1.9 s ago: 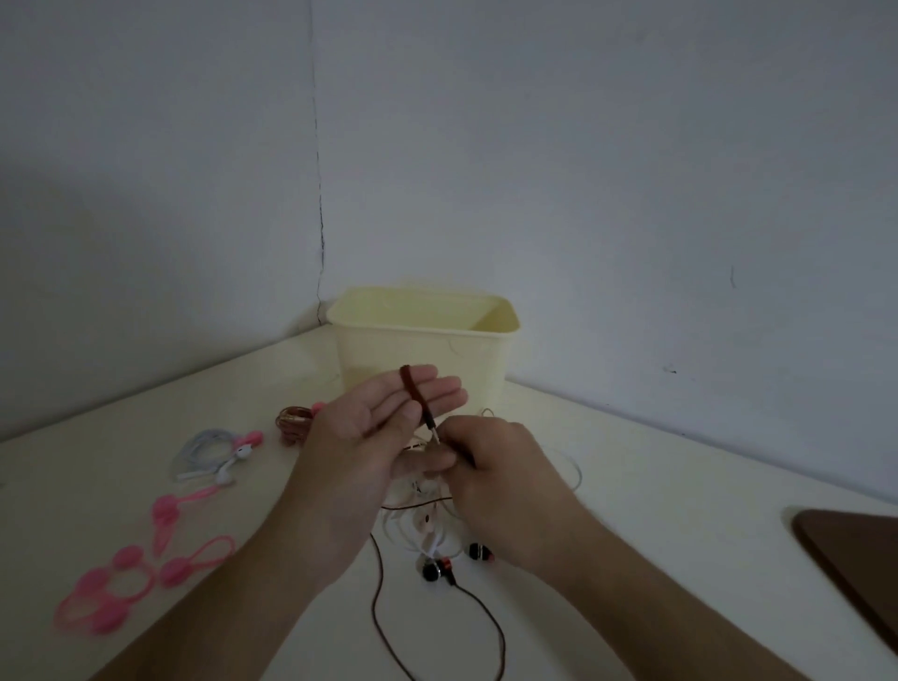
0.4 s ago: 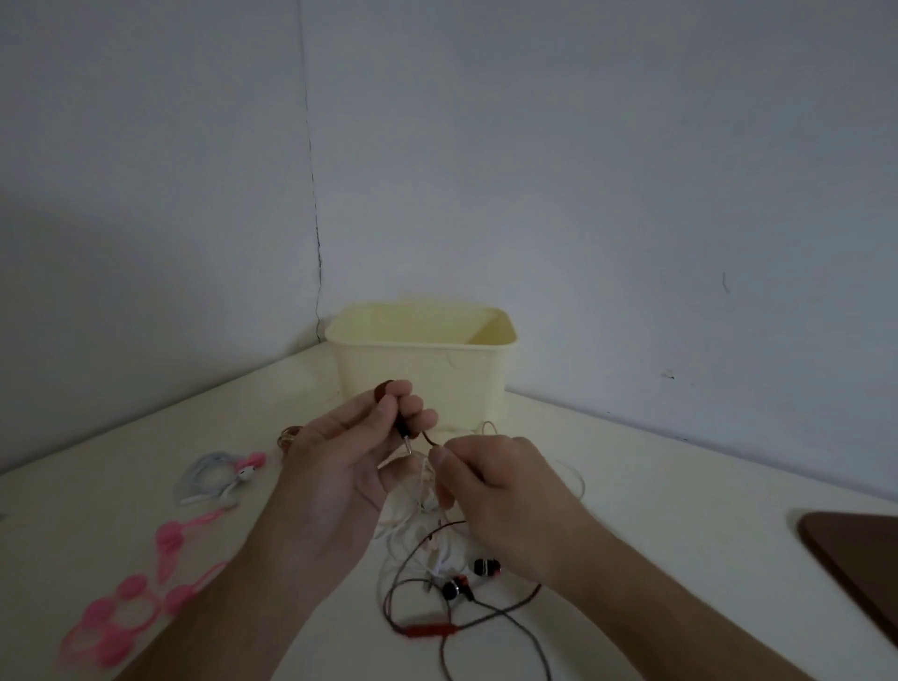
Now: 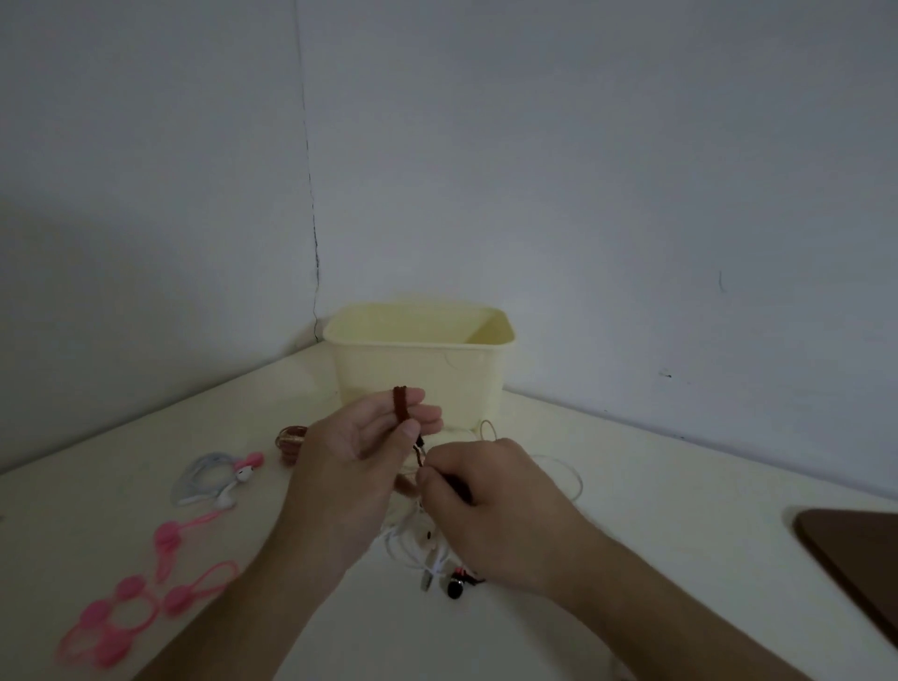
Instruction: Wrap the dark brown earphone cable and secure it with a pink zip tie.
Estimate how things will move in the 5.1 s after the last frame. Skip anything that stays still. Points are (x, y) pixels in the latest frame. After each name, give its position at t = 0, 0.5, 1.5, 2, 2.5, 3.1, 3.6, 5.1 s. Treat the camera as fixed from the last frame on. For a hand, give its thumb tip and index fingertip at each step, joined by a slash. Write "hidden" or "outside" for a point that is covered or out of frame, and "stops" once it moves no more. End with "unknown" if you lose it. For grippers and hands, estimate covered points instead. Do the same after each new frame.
dark brown earphones: (408, 421) (439, 449) (422, 418) (439, 468) (408, 433) (418, 442) (420, 457) (411, 464)
left hand: (410, 428)/(423, 398) (437, 438)/(469, 445) (408, 425)/(437, 393) (439, 437)/(464, 478) (401, 415)/(407, 452) (414, 424)/(408, 466) (406, 420)/(395, 464) (405, 426)/(395, 464)
right hand: (428, 467)/(465, 513) (468, 421)/(484, 461) (444, 455)/(435, 478) (462, 428)/(473, 455) (518, 406)/(502, 423) (522, 403)/(512, 422) (447, 471)/(441, 486) (449, 486)/(425, 492)

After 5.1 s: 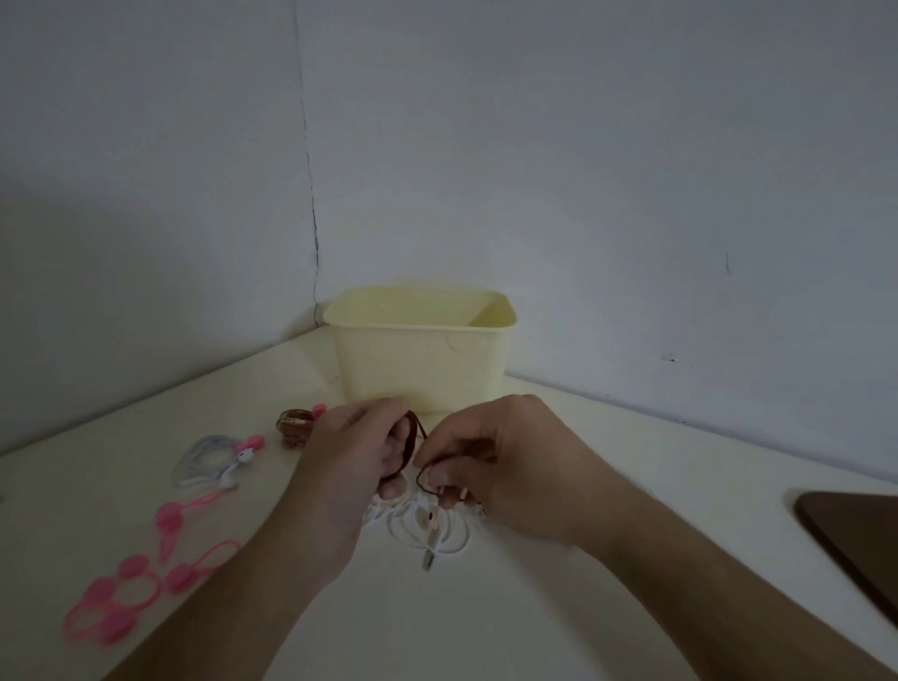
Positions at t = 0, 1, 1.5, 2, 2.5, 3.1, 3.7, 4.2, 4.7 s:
dark brown earphones: (413, 445) (401, 423) (395, 412) (446, 433) (448, 423) (451, 429) (450, 429) (446, 421) (448, 434)
left hand: (407, 407)/(396, 445) (391, 406)/(378, 449) (378, 408)/(364, 443) (434, 405)/(426, 455) (431, 416)/(437, 457) (445, 419)/(439, 463) (437, 421)/(435, 461) (435, 418)/(432, 455) (439, 423)/(435, 464)
right hand: (451, 467)/(427, 472) (485, 334)/(515, 414) (607, 335)/(617, 305) (522, 428)/(500, 437) (472, 426)/(467, 430) (461, 429)/(459, 447) (468, 433)/(466, 441) (466, 410)/(465, 446) (461, 430)/(461, 440)

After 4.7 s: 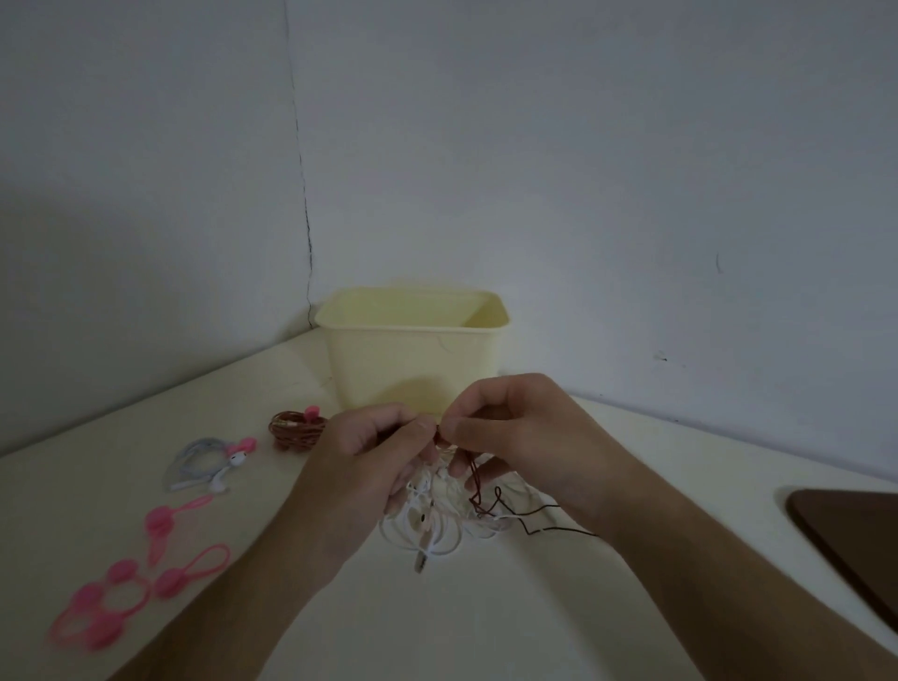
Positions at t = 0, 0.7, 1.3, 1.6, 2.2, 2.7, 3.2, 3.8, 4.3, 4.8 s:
dark brown earphones: (439, 435) (441, 438) (419, 403) (420, 391) (404, 372) (393, 386) (387, 390) stops
left hand: (430, 423)/(426, 465) (425, 421)/(422, 463) (389, 396)/(396, 438) (387, 392)/(396, 435) (360, 383)/(370, 421) (338, 375)/(350, 411) (331, 372)/(346, 410) (324, 371)/(337, 410) (325, 373)/(341, 409) (331, 375)/(343, 412)
right hand: (453, 431)/(452, 441) (471, 454)/(451, 443) (486, 397)/(518, 421) (533, 354)/(558, 392) (601, 304)/(525, 313) (537, 365)/(534, 401) (507, 440)/(502, 447) (540, 418)/(505, 409) (542, 431)/(526, 416) (557, 430)/(531, 422)

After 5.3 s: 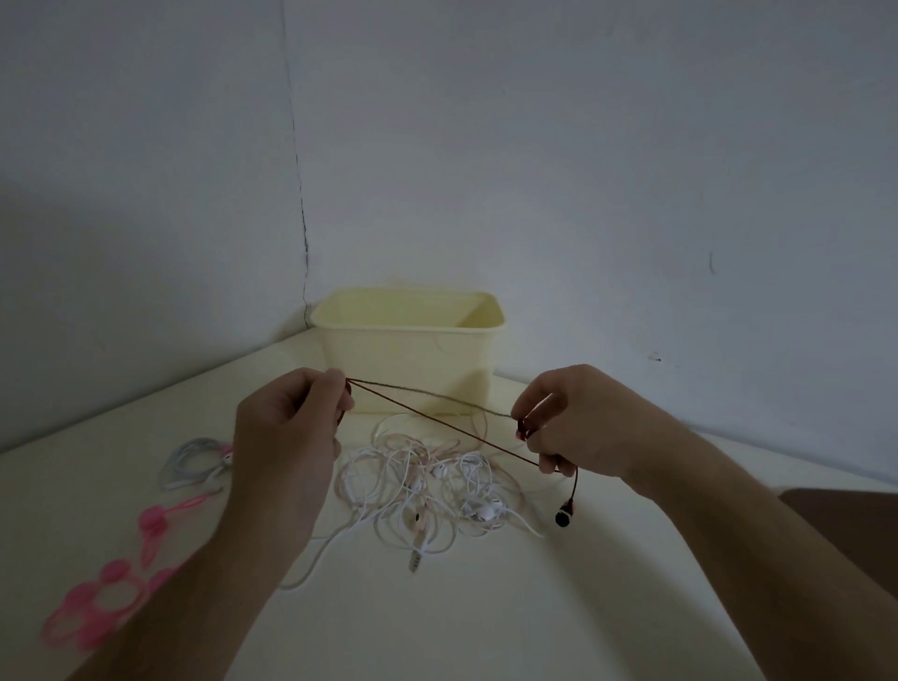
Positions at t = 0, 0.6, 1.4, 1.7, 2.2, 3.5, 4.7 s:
dark brown earphones: (383, 392) (381, 388) (385, 386) (384, 394) (375, 395) (409, 406) (406, 403)
left hand: (338, 377)/(346, 414) (330, 378)/(341, 414) (339, 383)/(347, 419) (345, 387)/(354, 419) (338, 383)/(346, 417) (400, 396)/(438, 391) (397, 411)/(425, 386)
right hand: (550, 443)/(523, 432) (547, 421)/(526, 415) (561, 344)/(547, 417) (575, 416)/(575, 430) (620, 432)/(604, 415) (439, 440)/(445, 477) (432, 447)/(443, 478)

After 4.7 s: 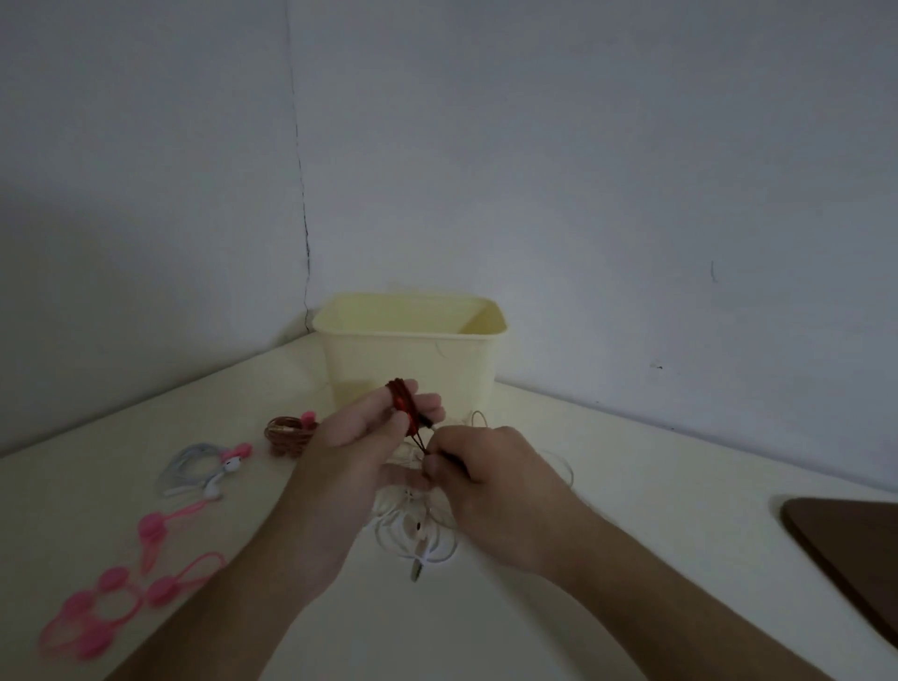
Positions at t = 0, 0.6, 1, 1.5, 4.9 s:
dark brown earphones: (408, 410) (439, 459) (421, 457) (420, 462) hidden
left hand: (399, 418)/(427, 393) (440, 438)/(455, 466) (426, 431)/(430, 460) (423, 424)/(399, 474) unknown
right hand: (434, 454)/(445, 486) (458, 421)/(450, 439) (441, 446)/(425, 449) (418, 463)/(422, 475) (157, 559)/(165, 526)

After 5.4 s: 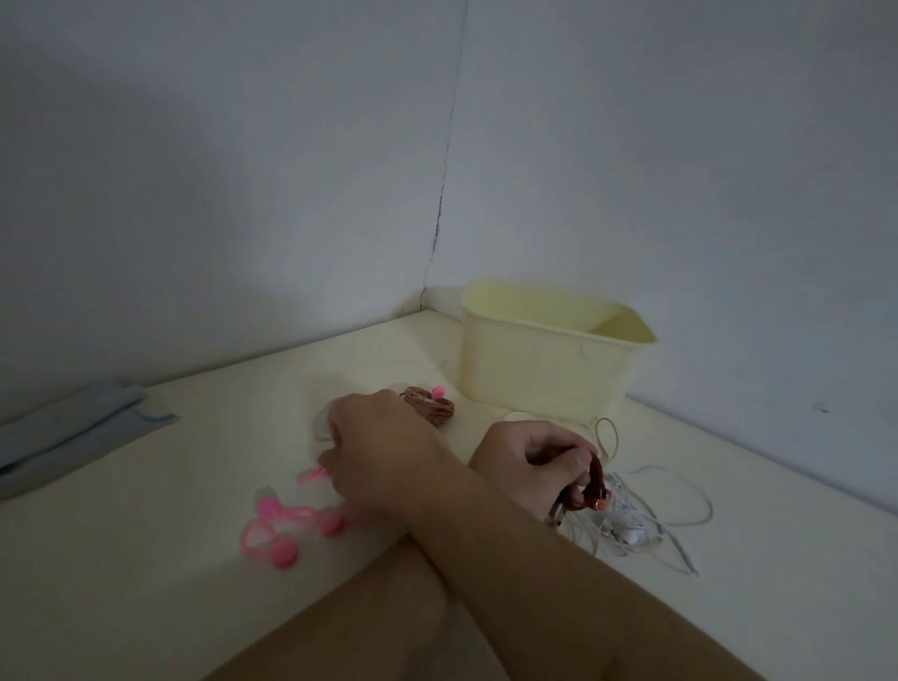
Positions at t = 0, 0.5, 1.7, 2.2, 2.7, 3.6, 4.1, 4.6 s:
dark brown earphones: hidden (576, 482) (586, 463) (583, 462) (585, 462) (572, 451) (563, 457) (584, 476)
pink cable tie: hidden (552, 365) (613, 425) (609, 430) (617, 434) (623, 432) (618, 445) (634, 454)
right hand: (324, 455)/(344, 441) (540, 373)/(538, 376) (602, 422)/(590, 433) (608, 423)/(590, 434) (607, 426)/(589, 436) (602, 430)/(604, 430) (591, 442)/(593, 447) (595, 449)/(594, 419)

